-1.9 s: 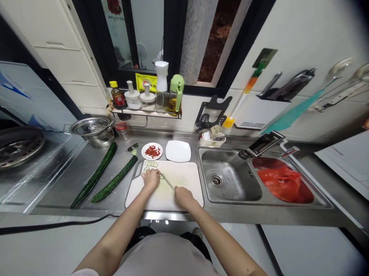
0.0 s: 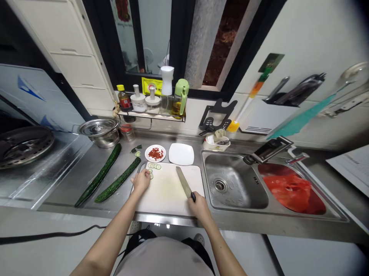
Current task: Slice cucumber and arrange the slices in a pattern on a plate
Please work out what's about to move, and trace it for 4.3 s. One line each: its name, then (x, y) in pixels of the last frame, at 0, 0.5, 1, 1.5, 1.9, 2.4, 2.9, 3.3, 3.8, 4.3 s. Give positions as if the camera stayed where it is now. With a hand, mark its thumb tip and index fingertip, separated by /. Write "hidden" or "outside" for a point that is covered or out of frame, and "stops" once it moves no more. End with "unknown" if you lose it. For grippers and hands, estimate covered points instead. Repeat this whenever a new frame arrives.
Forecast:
kitchen knife with black handle: (184, 183) (184, 183) (186, 181) (186, 182) (184, 182) (176, 189) (175, 191) stops
cucumber slice: (159, 166) (159, 166) (159, 166) (158, 169) (163, 175) (164, 179) stops
left hand: (149, 175)/(150, 174) (146, 175)/(147, 174) (157, 169)/(157, 166) (157, 168)/(157, 167) (160, 173)/(161, 172) (161, 177)/(163, 177) stops
right hand: (192, 198)/(190, 198) (191, 197)/(190, 199) (190, 194)/(191, 199) (191, 198)/(192, 200) (189, 196)/(190, 200) (185, 202)/(185, 202) (183, 204)/(184, 204) (184, 206)/(182, 205) stops

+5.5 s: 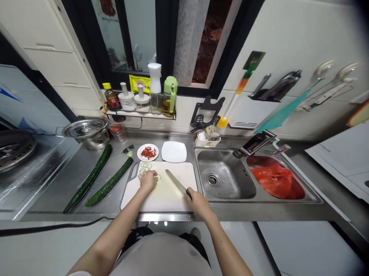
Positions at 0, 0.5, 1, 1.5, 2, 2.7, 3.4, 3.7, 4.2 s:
kitchen knife with black handle: (177, 183) (175, 185) (175, 185) (174, 184) (175, 184) (175, 184) (175, 185) (171, 187) (170, 189)
cucumber slice: (159, 177) (159, 179) (147, 180) (141, 179) hidden hidden hidden hidden hidden
cucumber slice: (149, 166) (149, 166) (149, 166) (149, 166) (149, 166) (150, 166) (159, 177) stops
left hand: (156, 177)/(156, 175) (157, 178)/(158, 177) (145, 180)/(147, 177) (139, 179)/(140, 178) (145, 172)/(145, 168) (148, 167)/(149, 165) (156, 176)/(158, 176) stops
right hand: (187, 194)/(187, 194) (184, 198)/(185, 198) (183, 197)/(184, 197) (183, 197)/(183, 197) (183, 196)/(183, 198) (183, 196)/(184, 198) (183, 197)/(183, 198) (180, 199)/(180, 200) (179, 200)/(179, 200)

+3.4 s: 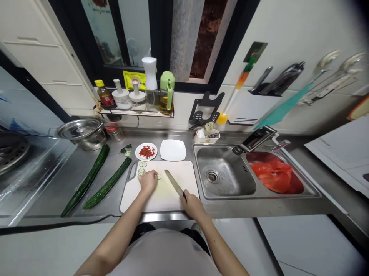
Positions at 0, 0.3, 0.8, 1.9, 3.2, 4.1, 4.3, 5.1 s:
kitchen knife with black handle: (175, 184) (170, 186) (169, 188) (167, 186) (170, 182) (176, 181) stops
cucumber slice: (159, 176) (158, 176) (158, 177) (158, 177) (159, 177) (157, 183) (145, 181) (139, 178)
left hand: (155, 175)/(157, 175) (154, 175)/(157, 175) (154, 175)/(157, 175) (154, 175)/(157, 175) (155, 176)/(157, 175) (155, 182)/(154, 182) (145, 181)/(144, 182) (140, 174)/(140, 173)
right hand: (183, 196)/(183, 197) (180, 199)/(180, 199) (179, 199)/(179, 199) (179, 199)/(178, 197) (187, 188)/(183, 187) (185, 193)/(185, 193) stops

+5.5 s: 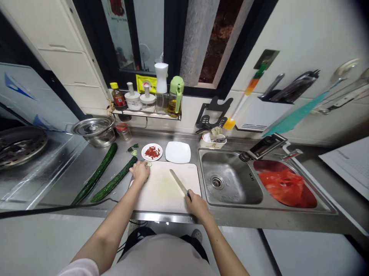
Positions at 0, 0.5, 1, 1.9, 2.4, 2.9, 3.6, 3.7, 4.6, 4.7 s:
kitchen knife with black handle: (179, 182) (179, 183) (179, 183) (174, 191) (174, 192) (174, 191) (173, 190) (173, 190) (173, 186) (172, 185)
cucumber slice: (149, 164) (149, 164) (162, 172) (162, 180) stops
left hand: (148, 166)/(147, 163) (148, 166)/(148, 164) (160, 171)/(160, 169) (160, 179)/(161, 178) stops
right hand: (187, 196)/(187, 196) (188, 196)/(187, 196) (187, 197)/(188, 196) (185, 205)/(184, 204) (184, 206)/(184, 204) (185, 204)/(184, 201) (183, 202)/(182, 200) (183, 201)/(182, 200) (190, 192)/(185, 191) (190, 191)/(186, 190)

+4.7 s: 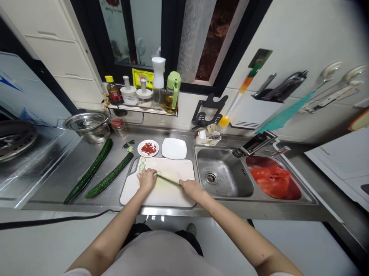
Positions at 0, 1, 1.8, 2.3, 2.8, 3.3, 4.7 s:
kitchen knife with black handle: (169, 180) (178, 177) stops
cucumber slice: (159, 174) (159, 174) (148, 180) (140, 178) stops
cucumber slice: (143, 159) (143, 159) (143, 159) (143, 159) (143, 159) (144, 159) (161, 176)
left hand: (156, 174)/(157, 173) (156, 173)/(157, 173) (145, 180)/(146, 178) (136, 177)/(139, 175) (141, 165)/(140, 163) (143, 159)/(142, 158) (157, 175)/(159, 174)

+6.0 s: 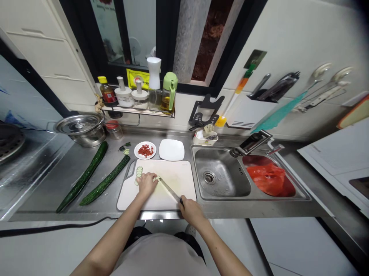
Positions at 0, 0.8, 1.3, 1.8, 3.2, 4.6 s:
kitchen knife with black handle: (171, 190) (170, 189) (169, 188) (169, 187) (171, 185) (177, 185)
right hand: (180, 203)/(181, 202) (181, 202)/(181, 200) (180, 200)/(180, 199) (182, 197)/(181, 196) (187, 195)/(183, 194) (181, 195)/(182, 200)

